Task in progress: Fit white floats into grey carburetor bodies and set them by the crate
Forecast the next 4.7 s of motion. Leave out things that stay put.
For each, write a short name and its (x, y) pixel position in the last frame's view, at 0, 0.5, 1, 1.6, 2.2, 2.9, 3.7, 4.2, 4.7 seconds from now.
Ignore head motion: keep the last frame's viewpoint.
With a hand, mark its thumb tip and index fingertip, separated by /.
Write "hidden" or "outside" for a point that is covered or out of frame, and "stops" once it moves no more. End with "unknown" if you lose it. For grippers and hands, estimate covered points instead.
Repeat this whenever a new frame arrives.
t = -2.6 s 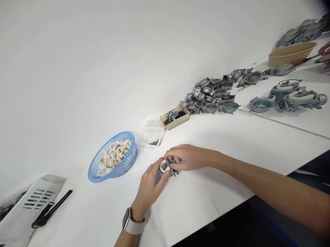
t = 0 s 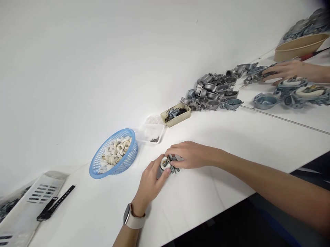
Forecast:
left hand: (168, 168)/(165, 155) (168, 168)/(165, 155) (168, 168)/(165, 154) (168, 168)/(165, 154) (167, 169)/(165, 154) (168, 169)/(165, 155) (167, 168)/(165, 155) (155, 163)/(158, 154) (157, 164)/(160, 155)
right hand: (174, 162)/(170, 161) (173, 162)/(169, 160) (174, 161)/(170, 160) (173, 163)/(169, 159) (174, 163)/(168, 159) (172, 161)/(170, 161) (171, 161)/(169, 161) (167, 178)/(160, 157) (166, 178)/(160, 160)

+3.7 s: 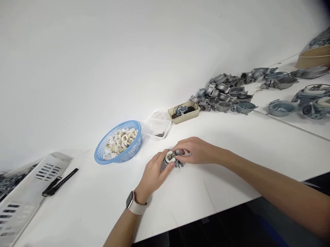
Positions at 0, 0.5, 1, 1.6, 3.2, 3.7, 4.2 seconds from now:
grey carburetor body with white float: (173, 158) (172, 160) (172, 159) (174, 158) hidden outside hidden
left hand: (173, 163)/(171, 150) (161, 157)/(164, 149) (163, 158)/(166, 150) (155, 152)/(159, 149) (165, 161)/(165, 154) (163, 158)/(162, 153) (164, 158)/(163, 153)
right hand: (178, 157)/(175, 157) (172, 172)/(166, 152) (171, 172)/(166, 155) (177, 169)/(170, 155) unknown

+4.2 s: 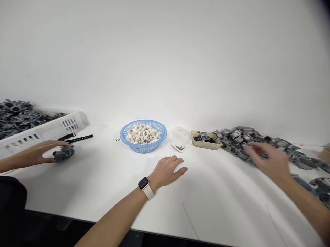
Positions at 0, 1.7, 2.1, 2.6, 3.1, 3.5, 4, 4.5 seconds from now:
grey carburetor body: (64, 153) (78, 151) (149, 147) (201, 168) (198, 167) (198, 168) (193, 168) hidden
left hand: (186, 169)/(183, 164) (83, 146)/(75, 147) (146, 141)/(145, 146) (197, 161)/(198, 168) (199, 177)/(197, 158) (201, 178)/(197, 163) (193, 174)/(191, 169) (195, 172)/(201, 174)

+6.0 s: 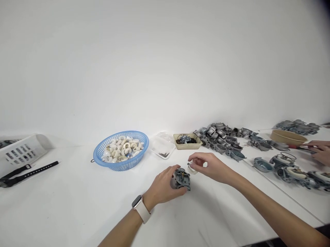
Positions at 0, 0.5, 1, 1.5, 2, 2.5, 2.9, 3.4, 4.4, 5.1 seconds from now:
white plastic float: (192, 169) (180, 176) stops
left hand: (185, 190)/(181, 167) (184, 187)/(181, 170) (177, 187)/(175, 165) (185, 191)/(184, 172) (184, 189)/(183, 171) (183, 182)/(182, 173) stops
right hand: (190, 164)/(189, 164) (182, 179)/(176, 173) (185, 168)/(182, 166) (168, 152)/(166, 152) (165, 152)/(164, 152) (185, 165)/(185, 165) (185, 169)/(185, 168) (185, 169)/(185, 168) (189, 181)/(182, 171) (188, 180)/(182, 171)

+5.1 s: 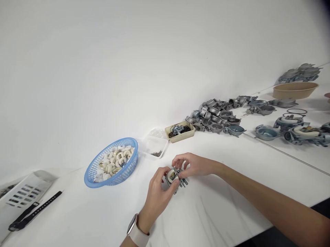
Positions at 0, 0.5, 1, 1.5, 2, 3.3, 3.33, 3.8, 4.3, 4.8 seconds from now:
right hand: (180, 178)/(174, 169) (180, 176)/(173, 169) (181, 175)/(174, 171) (180, 175)/(175, 171) (180, 175)/(176, 173) (181, 176)/(182, 177) stops

